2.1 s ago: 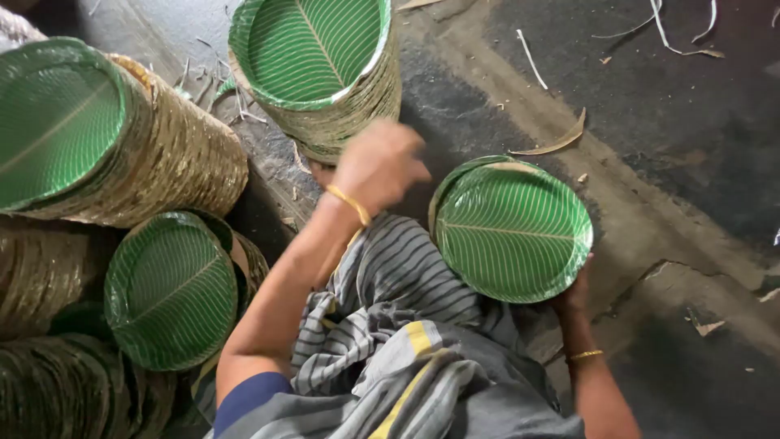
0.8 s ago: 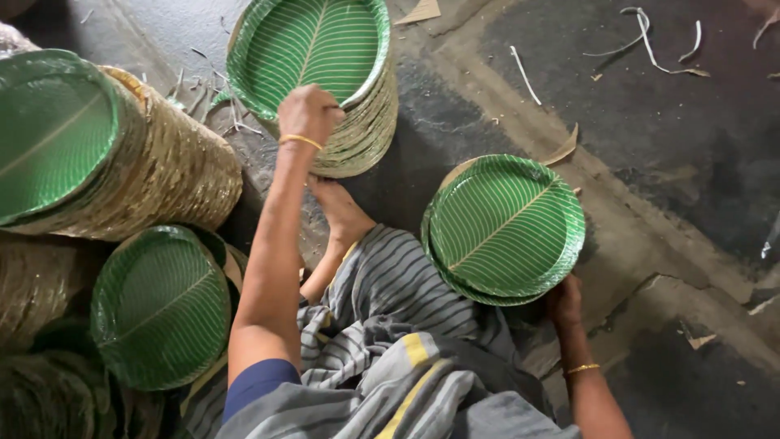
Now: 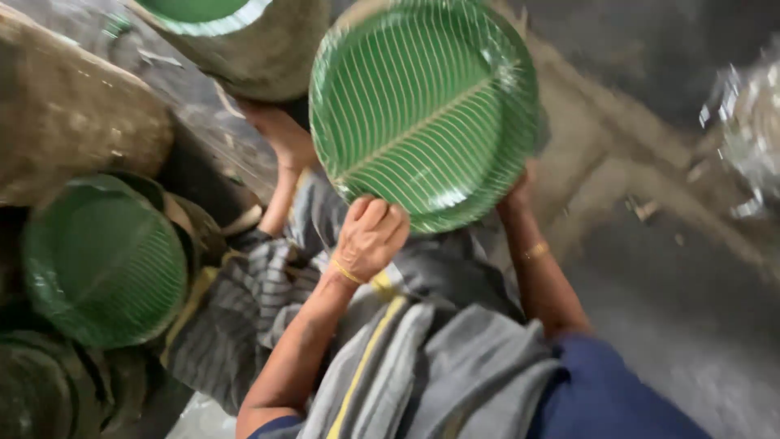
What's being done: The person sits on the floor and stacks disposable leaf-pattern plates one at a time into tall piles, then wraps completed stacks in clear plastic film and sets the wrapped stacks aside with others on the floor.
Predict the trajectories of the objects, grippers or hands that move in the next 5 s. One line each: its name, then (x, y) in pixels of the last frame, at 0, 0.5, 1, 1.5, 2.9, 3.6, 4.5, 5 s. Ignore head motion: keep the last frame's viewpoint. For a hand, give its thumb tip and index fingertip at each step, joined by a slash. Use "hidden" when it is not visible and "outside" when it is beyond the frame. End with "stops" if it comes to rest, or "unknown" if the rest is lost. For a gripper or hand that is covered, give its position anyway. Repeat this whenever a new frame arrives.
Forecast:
stack of green leaf-pattern plates: (424, 116) (381, 146) (360, 162) (262, 232) (257, 239) (249, 241) (247, 244) (256, 243)
left hand: (399, 230)/(403, 215) (388, 263)/(390, 243) (380, 271)/(367, 249) (292, 273)/(280, 266) (194, 323)/(190, 306) (286, 274)/(278, 274) (282, 278)/(270, 292) (277, 280)/(270, 281)
right hand: (526, 156)/(503, 144) (482, 158)/(455, 152) (456, 145)/(435, 161) (274, 246)/(282, 211) (293, 276)/(286, 212) (288, 309)/(278, 225) (295, 312)/(281, 234) (290, 287)/(284, 232)

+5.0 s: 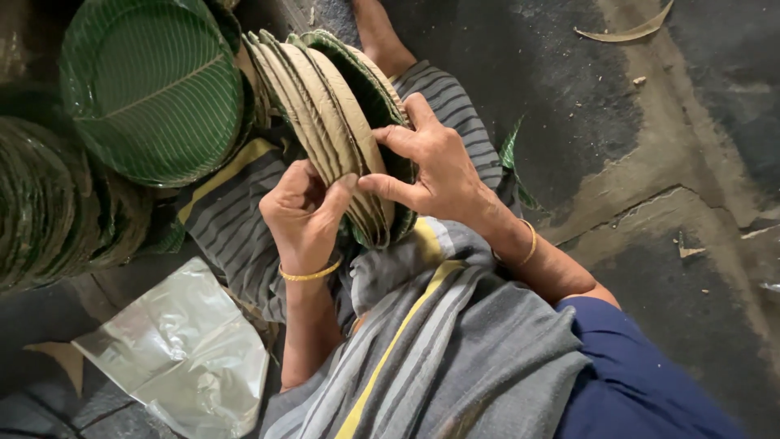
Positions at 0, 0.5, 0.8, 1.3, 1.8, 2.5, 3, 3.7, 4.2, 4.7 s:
stack of green leaf-pattern plates: (339, 132) (345, 133) (353, 116) (445, 91) (461, 110) (463, 114) (472, 111) (469, 100) (476, 108) (469, 105)
left hand: (343, 179)/(336, 177) (302, 185)/(296, 189) (411, 202)/(366, 170) (377, 171)/(397, 153) (385, 95)/(379, 73) (404, 64)/(392, 58) (387, 118)/(381, 108) (384, 110)/(373, 108) (405, 69)/(381, 64) (378, 92)/(375, 103)
right hand: (363, 189)/(371, 131) (383, 174)/(385, 130) (371, 174)/(380, 127) (526, 105)/(527, 56) (524, 114)/(514, 88) (400, 147)/(425, 83) (418, 133)/(437, 77) (417, 136)/(431, 75) (408, 162)/(434, 86) (399, 156)/(422, 86)

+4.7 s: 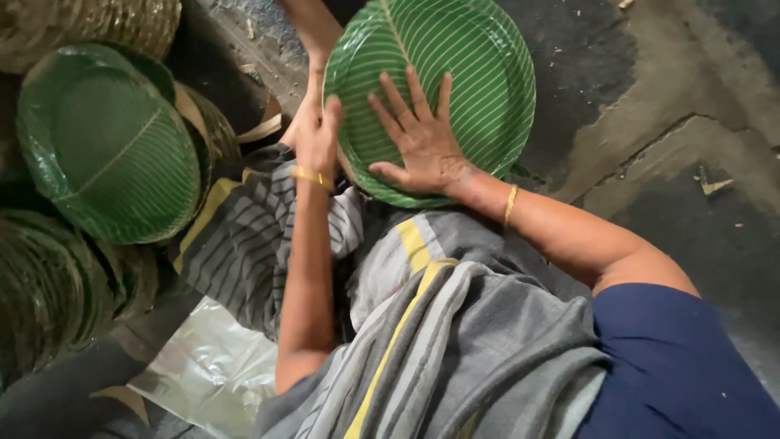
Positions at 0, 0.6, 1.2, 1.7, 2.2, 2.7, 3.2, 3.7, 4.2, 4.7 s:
stack of green leaf-pattern plates: (429, 100) (426, 102) (418, 87) (370, 127) (371, 117) (349, 173) stops
clear plastic bag: hidden hidden hidden (218, 382) (240, 374) (224, 402) (260, 352) (255, 342) (245, 321) (213, 328)
left hand: (339, 103)/(343, 111) (365, 145)/(358, 134) (367, 60)/(361, 74) (232, 328)/(231, 333) (259, 332)/(252, 346) (227, 399)/(218, 399) (327, 318)/(317, 308) (347, 325)/(337, 314) (277, 292)/(271, 293) (167, 436)/(170, 430)
right hand: (371, 168)/(376, 91) (385, 152)/(381, 85) (370, 160)/(372, 89) (357, 162)/(353, 87) (356, 146)/(355, 69) (321, 175)/(308, 101) (213, 258)/(244, 281) (265, 264)/(270, 264) (263, 276)/(271, 275) (282, 206)/(277, 204)

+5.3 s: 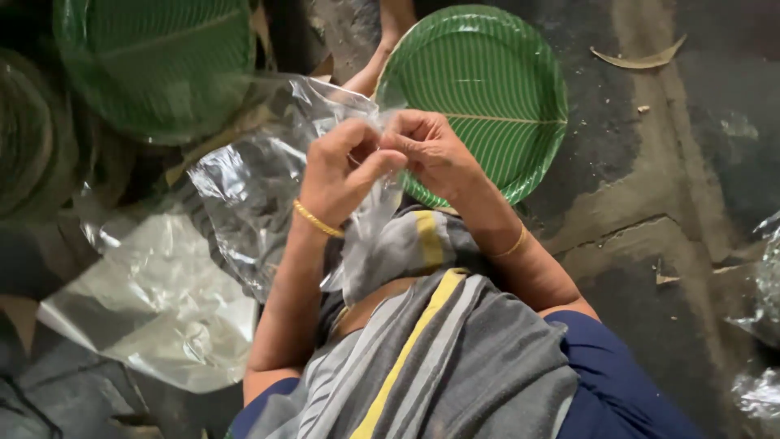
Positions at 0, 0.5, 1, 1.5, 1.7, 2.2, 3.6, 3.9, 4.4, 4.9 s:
stack of green leaf-pattern plates: (472, 107) (472, 107) (472, 107) (472, 107) (472, 107) (472, 107) (469, 139) (586, 115) (500, 114) (668, 146)
clear plastic bag: (286, 183) (352, 107) (408, 74) (404, 71) outside outside (440, 121) (537, 115) (476, 101) (653, 135)
left hand: (384, 148)/(375, 145) (276, 68)/(270, 73) (303, 66)/(320, 42) (287, 102)/(296, 79) outside (333, 30)/(331, 15) (368, 209)/(369, 206) (423, 84)/(409, 85) (344, 141)/(345, 135) (332, 105)/(321, 83)
right hand: (391, 138)/(394, 146) (437, 127)/(440, 127) (465, 105)/(449, 110) (488, 104)/(485, 19) (543, 21)/(559, 36) (505, 67)/(511, 62) (526, 183)/(530, 176) (639, 162)/(648, 161) (519, 157)/(528, 142) (666, 206)/(663, 214)

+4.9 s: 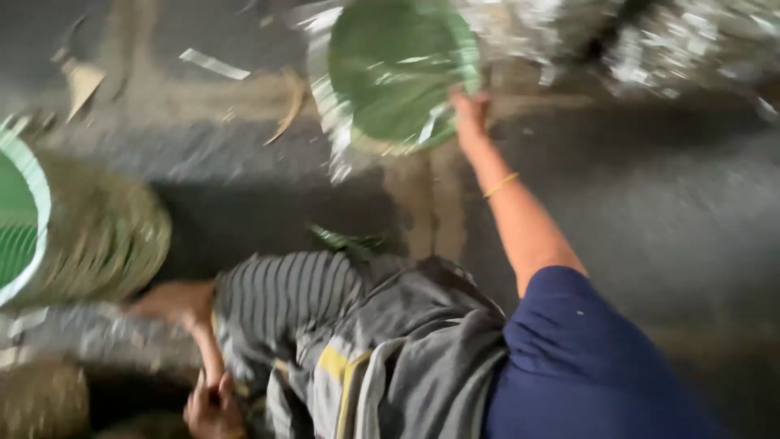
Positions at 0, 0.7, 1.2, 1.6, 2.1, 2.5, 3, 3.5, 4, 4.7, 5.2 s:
stack of green leaf-pattern plates: (400, 73) (457, 66) (476, 96) stops
clear plastic bag: (390, 76) (453, 64) (476, 99) stops
stack of green leaf-pattern plates: hidden outside outside (218, 394) (297, 350) (313, 304) (300, 336) (298, 337) (298, 339) (272, 350) (282, 314)
left hand: (229, 372)/(208, 373) (101, 278)/(69, 274) (4, 327)/outside (280, 367)/(270, 378) outside outside outside outside outside (356, 376)/(347, 376) (353, 319)/(287, 299)
right hand: (456, 90)/(466, 89) (424, 110)/(446, 66) (350, 239)/(345, 202) (242, 398)/(201, 338) (352, 168)/(338, 121) (356, 250)/(316, 222) (344, 301)/(307, 286) (342, 300)/(307, 287) (341, 301)/(306, 285) (308, 288)/(283, 267) (299, 249)/(297, 246)

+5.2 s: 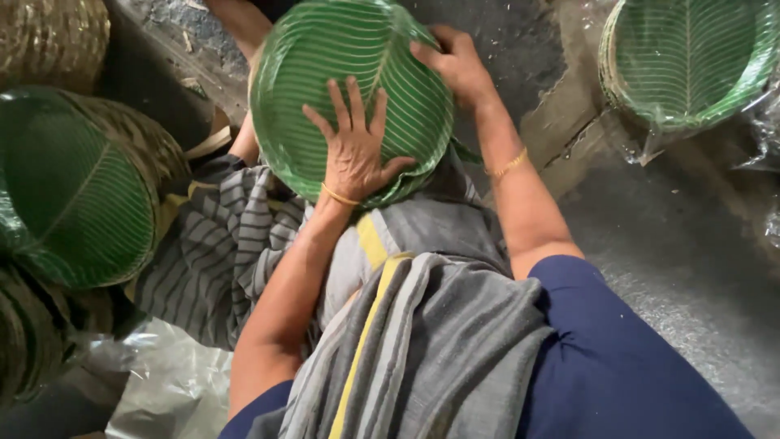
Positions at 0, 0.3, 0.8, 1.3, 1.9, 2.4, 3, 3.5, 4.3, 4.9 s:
stack of green leaf-pattern plates: (352, 100) (323, 109) (346, 112) (351, 129) (363, 111) (292, 124) (293, 145) (300, 148) (295, 152) (292, 192)
green leaf-pattern plate: hidden hidden hidden hidden hidden hidden outside outside outside (267, 143)
left hand: (415, 157)/(370, 89) (388, 114)/(337, 73) (373, 152)/(342, 100) (268, 134)/(261, 107) (259, 121)/(262, 128) (162, 199)/(129, 191) (132, 110)/(99, 105) outside outside (337, 230)/(342, 200)
right hand: (416, 53)/(412, 50) (406, 106)/(411, 86) (403, 65)/(405, 53) (415, 114)/(422, 42) (416, 136)/(407, 102) (360, 146)/(350, 112) (360, 159)/(352, 128) (369, 162)/(361, 130) (366, 162)/(358, 133) (384, 154)/(374, 146)

